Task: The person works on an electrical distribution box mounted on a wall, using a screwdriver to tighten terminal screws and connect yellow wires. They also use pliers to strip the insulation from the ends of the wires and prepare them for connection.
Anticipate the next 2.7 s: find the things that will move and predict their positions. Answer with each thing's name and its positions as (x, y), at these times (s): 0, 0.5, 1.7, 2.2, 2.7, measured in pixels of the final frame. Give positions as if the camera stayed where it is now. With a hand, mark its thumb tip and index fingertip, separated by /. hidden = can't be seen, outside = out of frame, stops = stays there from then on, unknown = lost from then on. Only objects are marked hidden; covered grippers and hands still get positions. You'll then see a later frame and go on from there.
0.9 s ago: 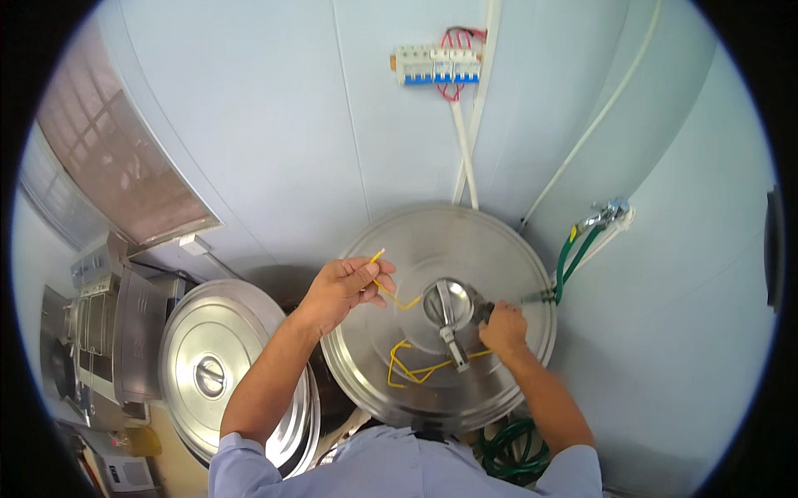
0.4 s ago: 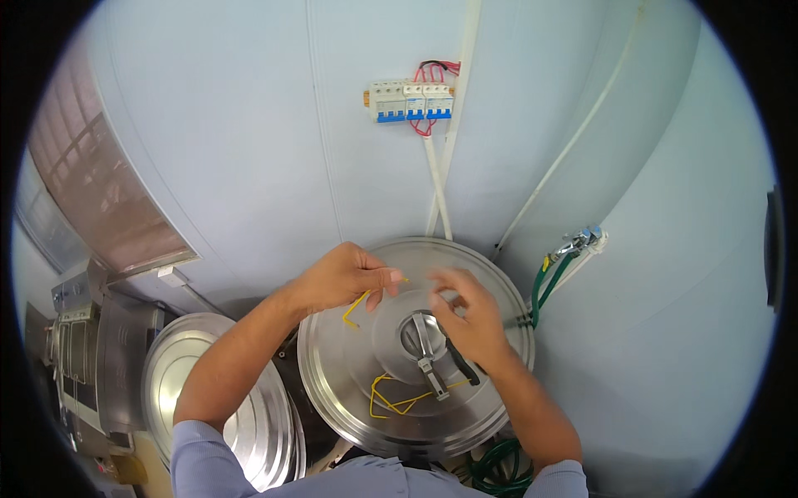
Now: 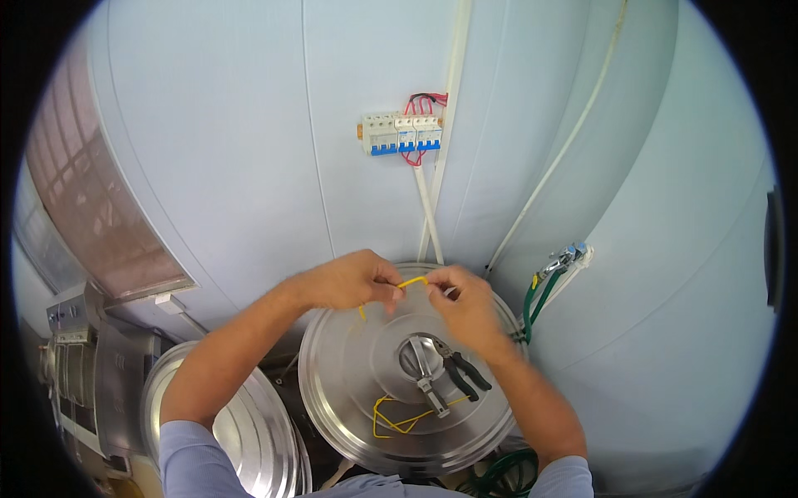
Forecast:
short bent yellow wire: (399, 286) (406, 219) (404, 94) stops
left hand: (400, 294)/(395, 304) (394, 226)/(393, 234) (388, 95)/(387, 96) (390, 101)/(387, 104) (387, 104)/(388, 106)
right hand: (430, 288)/(431, 277) (445, 226)/(444, 221) (466, 386)/(463, 378) (495, 426)/(493, 419) (490, 426)/(487, 417)

